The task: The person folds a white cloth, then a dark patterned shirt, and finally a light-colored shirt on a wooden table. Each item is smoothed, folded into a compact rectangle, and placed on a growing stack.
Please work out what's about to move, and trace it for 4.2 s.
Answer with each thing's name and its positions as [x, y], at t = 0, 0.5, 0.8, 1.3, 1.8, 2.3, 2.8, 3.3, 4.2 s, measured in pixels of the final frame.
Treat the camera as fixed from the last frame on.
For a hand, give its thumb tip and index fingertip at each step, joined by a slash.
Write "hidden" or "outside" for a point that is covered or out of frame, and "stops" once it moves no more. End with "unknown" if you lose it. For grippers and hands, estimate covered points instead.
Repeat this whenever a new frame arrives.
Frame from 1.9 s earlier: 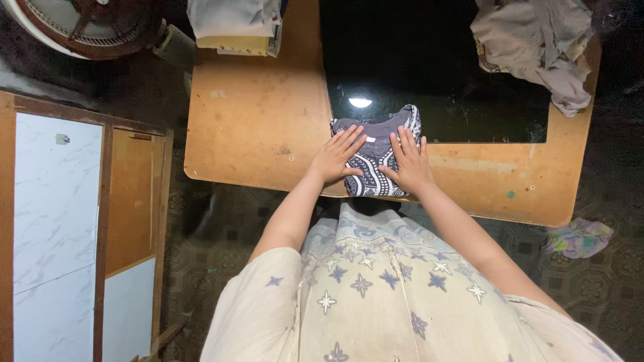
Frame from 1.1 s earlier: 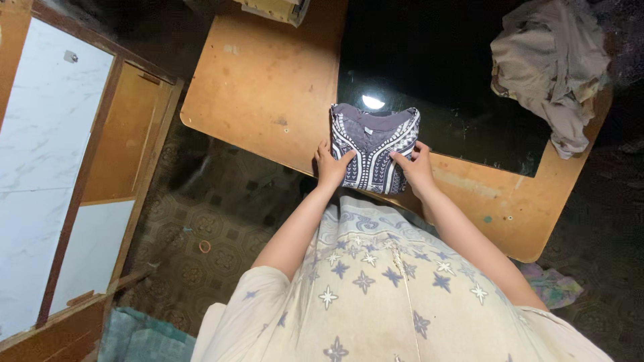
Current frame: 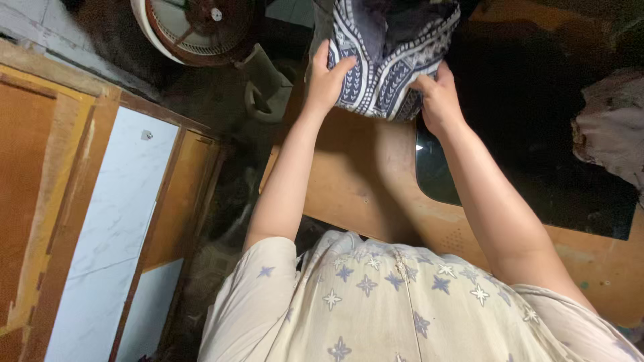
dark patterned shirt: [387, 60] [369, 25] [368, 23] [356, 31] stops
light grey shirt: [616, 126] [616, 126] [616, 126] [616, 126] [616, 126] [612, 107] [608, 135] [550, 195] [495, 208]
left hand: [352, 59]/[346, 44] [343, 42]/[317, 12] [376, 69]/[365, 28] [419, 98]/[409, 51] [498, 159]/[500, 117] [531, 189]/[532, 149] [530, 181]/[534, 140] [475, 179]/[485, 166] [462, 191]/[455, 183]
right hand: [415, 79]/[414, 55] [384, 75]/[396, 57] [380, 83]/[408, 40] [413, 111]/[443, 72] [526, 148]/[558, 128] [591, 143]/[599, 127] [552, 170]/[561, 168] [545, 207]/[565, 200] [520, 211]/[515, 196]

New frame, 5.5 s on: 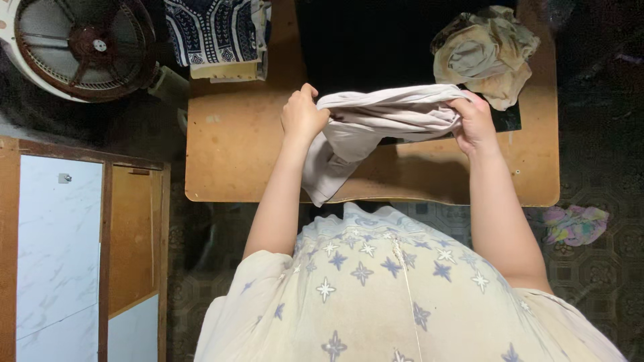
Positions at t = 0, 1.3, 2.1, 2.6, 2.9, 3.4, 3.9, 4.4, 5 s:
light grey shirt: [372, 121] [344, 117] [349, 101] [350, 104] [348, 101] [351, 107] [354, 104] [338, 133] [385, 59]
left hand: [319, 112]/[314, 94] [294, 81]/[308, 77] [241, 98]/[239, 73] [281, 119]/[255, 99] [320, 133]/[318, 117] [321, 130]/[320, 126] [318, 121]/[324, 108] [297, 149]/[296, 139] [280, 76]/[279, 68]
right hand: [449, 98]/[443, 91] [391, 121]/[396, 116] [465, 87]/[451, 61] [412, 90]/[414, 68] [393, 137]/[399, 107] [390, 143]/[392, 126] [383, 140]/[390, 122] [393, 168]/[388, 147] [505, 42]/[494, 37]

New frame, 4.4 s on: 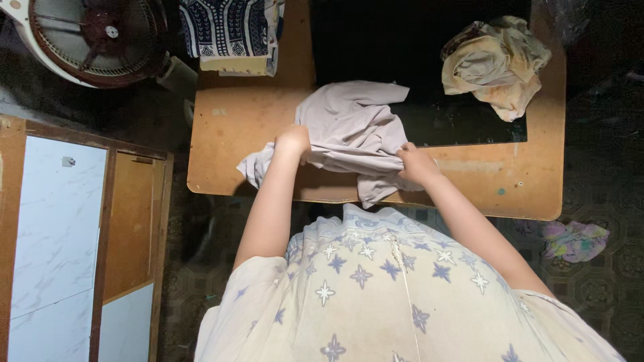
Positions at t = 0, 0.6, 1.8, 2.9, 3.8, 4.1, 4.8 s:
light grey shirt: [347, 136] [404, 66] [412, 17] [401, 89] [401, 97] [396, 100] [392, 106]
left hand: [304, 150]/[304, 140] [295, 76]/[295, 68] [235, 16]/[236, 3] [298, 161]/[301, 159] [294, 138]/[288, 139] [272, 138]/[261, 122] [336, 189]/[339, 173]
right hand: [399, 174]/[395, 153] [523, 56]/[513, 50] [586, 39]/[583, 32] [420, 163]/[414, 156] [349, 171]/[347, 161] [342, 180]/[341, 175] [399, 175]/[390, 168]

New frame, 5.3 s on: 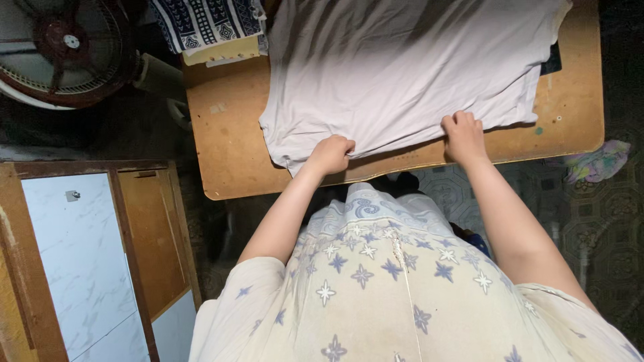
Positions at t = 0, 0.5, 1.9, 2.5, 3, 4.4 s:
light grey shirt: [397, 75] [395, 62] [421, 82] [418, 88] [424, 84] [412, 76]
left hand: [342, 156]/[348, 152] [338, 150]/[343, 137] [296, 153]/[276, 148] [315, 172]/[313, 174] [329, 155]/[335, 152] [276, 129]/[269, 127]
right hand: [450, 136]/[446, 128] [494, 112]/[493, 106] [417, 162]/[405, 151] [381, 180]/[360, 164] [339, 171]/[332, 151] [368, 84]/[373, 70]

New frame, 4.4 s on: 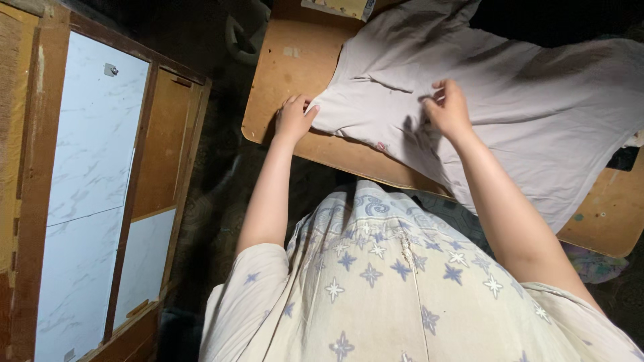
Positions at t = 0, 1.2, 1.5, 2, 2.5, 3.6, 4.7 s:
light grey shirt: [473, 111] [470, 103] [461, 105] [440, 96] [438, 99] [435, 96] [460, 107]
left hand: [317, 108]/[310, 102] [388, 146]/[397, 124] [403, 158]/[405, 146] [370, 145]/[373, 135] [362, 123]/[369, 113] [415, 140]/[422, 116] [317, 89]/[304, 76]
right hand: [426, 101]/[436, 88] [429, 182]/[432, 172] [461, 184]/[463, 173] [513, 185]/[503, 181] [537, 179]/[528, 177] [522, 164]/[539, 147] [409, 131]/[416, 106]

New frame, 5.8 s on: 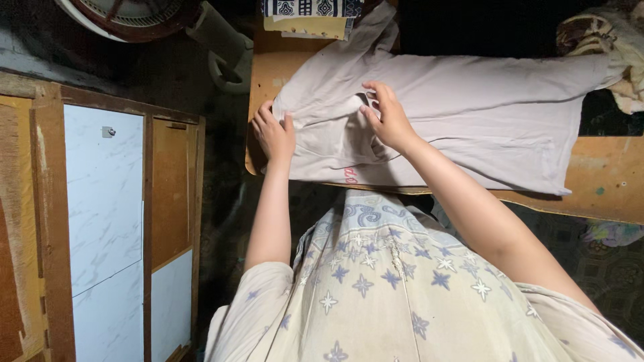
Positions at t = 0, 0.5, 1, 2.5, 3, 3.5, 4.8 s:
light grey shirt: [433, 116] [431, 113] [437, 123] [423, 118] [416, 115] [416, 113] [417, 106]
left hand: [291, 114]/[274, 104] [316, 121]/[309, 112] [314, 132]/[306, 127] [367, 155]/[364, 127] [364, 157]/[360, 118] [367, 140]/[378, 109] [349, 157]/[354, 151]
right hand: [363, 111]/[366, 93] [365, 147]/[374, 140] [371, 130]/[373, 126] [400, 166]/[410, 152] [450, 168]/[456, 155] [517, 154]/[522, 150] [477, 170]/[472, 162]

